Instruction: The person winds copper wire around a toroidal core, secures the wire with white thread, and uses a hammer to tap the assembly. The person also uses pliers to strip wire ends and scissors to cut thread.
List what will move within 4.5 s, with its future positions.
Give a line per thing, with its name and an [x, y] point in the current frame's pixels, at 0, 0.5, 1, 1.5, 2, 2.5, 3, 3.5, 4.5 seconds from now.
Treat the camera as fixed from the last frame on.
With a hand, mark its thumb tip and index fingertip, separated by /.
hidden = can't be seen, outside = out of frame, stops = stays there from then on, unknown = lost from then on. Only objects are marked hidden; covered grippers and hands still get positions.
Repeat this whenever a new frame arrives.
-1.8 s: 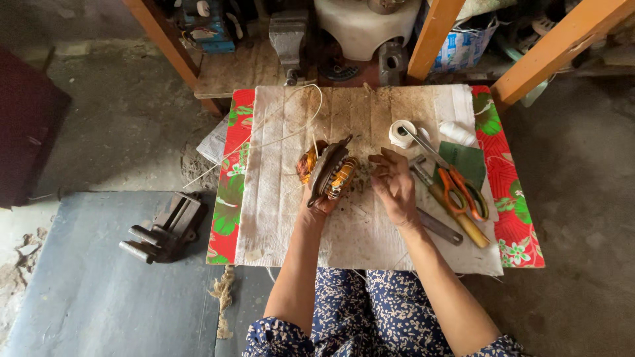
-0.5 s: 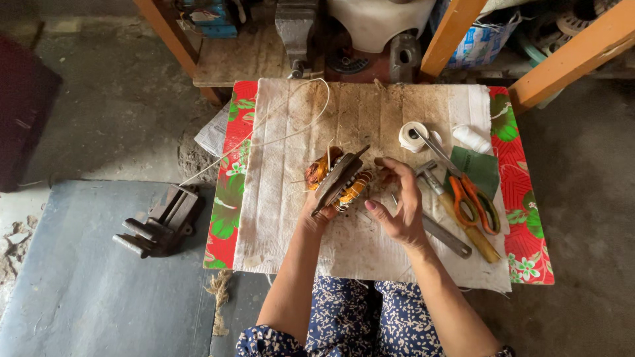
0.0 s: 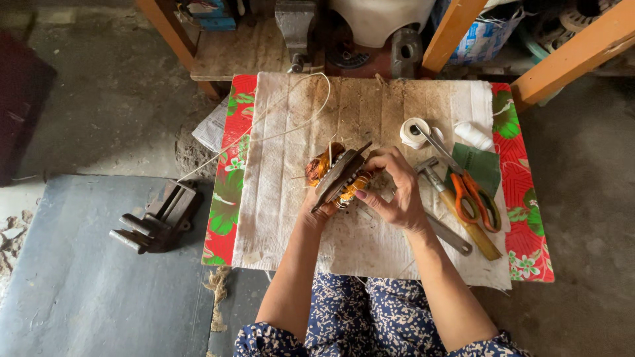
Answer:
metal motor stator with copper windings: [339, 178] [339, 176] [339, 174] [338, 173] [339, 169] [338, 161] [333, 158] [334, 165] [335, 165]
left hand: [342, 163]/[345, 148] [338, 158]/[348, 149] [336, 158]/[350, 149] [336, 157]/[349, 146] [330, 156]/[348, 145] [340, 175]/[347, 158] [341, 166]/[349, 168] [342, 166]/[353, 167] [343, 170]/[352, 173]
right hand: [356, 193]/[368, 171] [363, 191]/[374, 157] [332, 208]/[369, 167] [334, 203]/[367, 165] [337, 209]/[388, 154] [325, 197]/[373, 149] [364, 201]/[369, 176] [368, 202]/[355, 182] [369, 210]/[358, 181]

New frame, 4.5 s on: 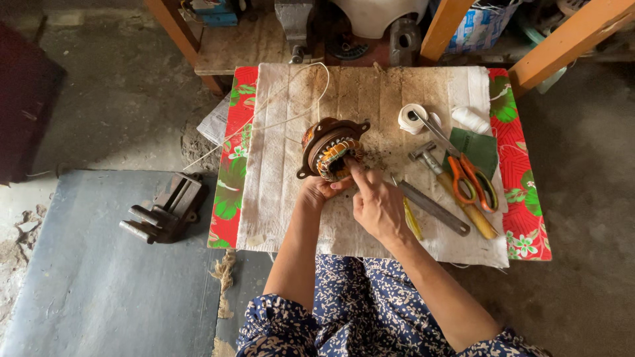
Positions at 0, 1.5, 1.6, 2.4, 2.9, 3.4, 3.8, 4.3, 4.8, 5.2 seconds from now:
metal motor stator with copper windings: [332, 150] [335, 154] [336, 157] [346, 144] [356, 143] [347, 145] [346, 140] stops
left hand: [341, 155]/[349, 157] [344, 155]/[354, 156] [344, 156]/[355, 157] [336, 149]/[361, 150] [305, 142]/[358, 135] [310, 140]/[353, 131] stops
right hand: [366, 191]/[354, 162] [354, 163]/[362, 132] [361, 161]/[361, 128] [361, 145]/[361, 133] [363, 142]/[365, 135] [360, 156]/[353, 138] [371, 178]/[381, 161] [358, 185]/[367, 165] [354, 184]/[363, 160] [359, 180]/[358, 164]

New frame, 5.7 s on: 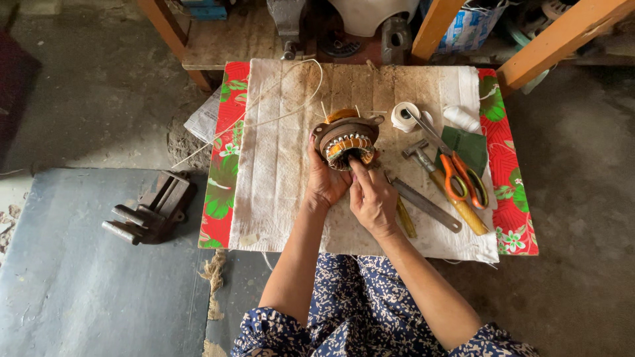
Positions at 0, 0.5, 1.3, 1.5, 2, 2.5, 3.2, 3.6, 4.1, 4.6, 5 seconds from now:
right hand: [358, 178]/[353, 159] [354, 180]/[350, 161] [350, 181]/[346, 160] [349, 182]/[343, 163] [345, 176]/[382, 151] [350, 149]/[378, 142] [352, 152]/[372, 149] [341, 160]/[374, 147] [345, 160]/[374, 149] [337, 170]/[392, 138] [336, 168]/[388, 140]

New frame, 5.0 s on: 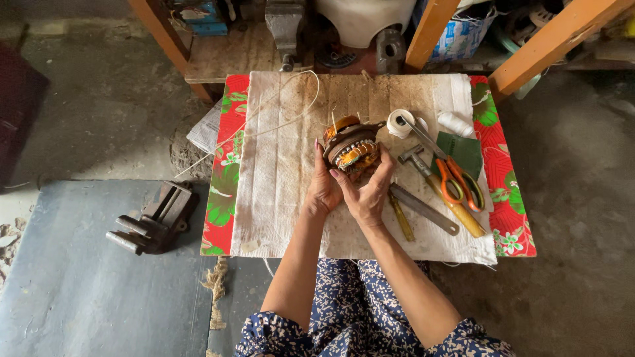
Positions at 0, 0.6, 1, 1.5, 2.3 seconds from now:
right hand: [332, 173]/[382, 145] [332, 173]/[379, 147] [337, 173]/[373, 153] [338, 171]/[368, 160] [334, 170]/[370, 158]

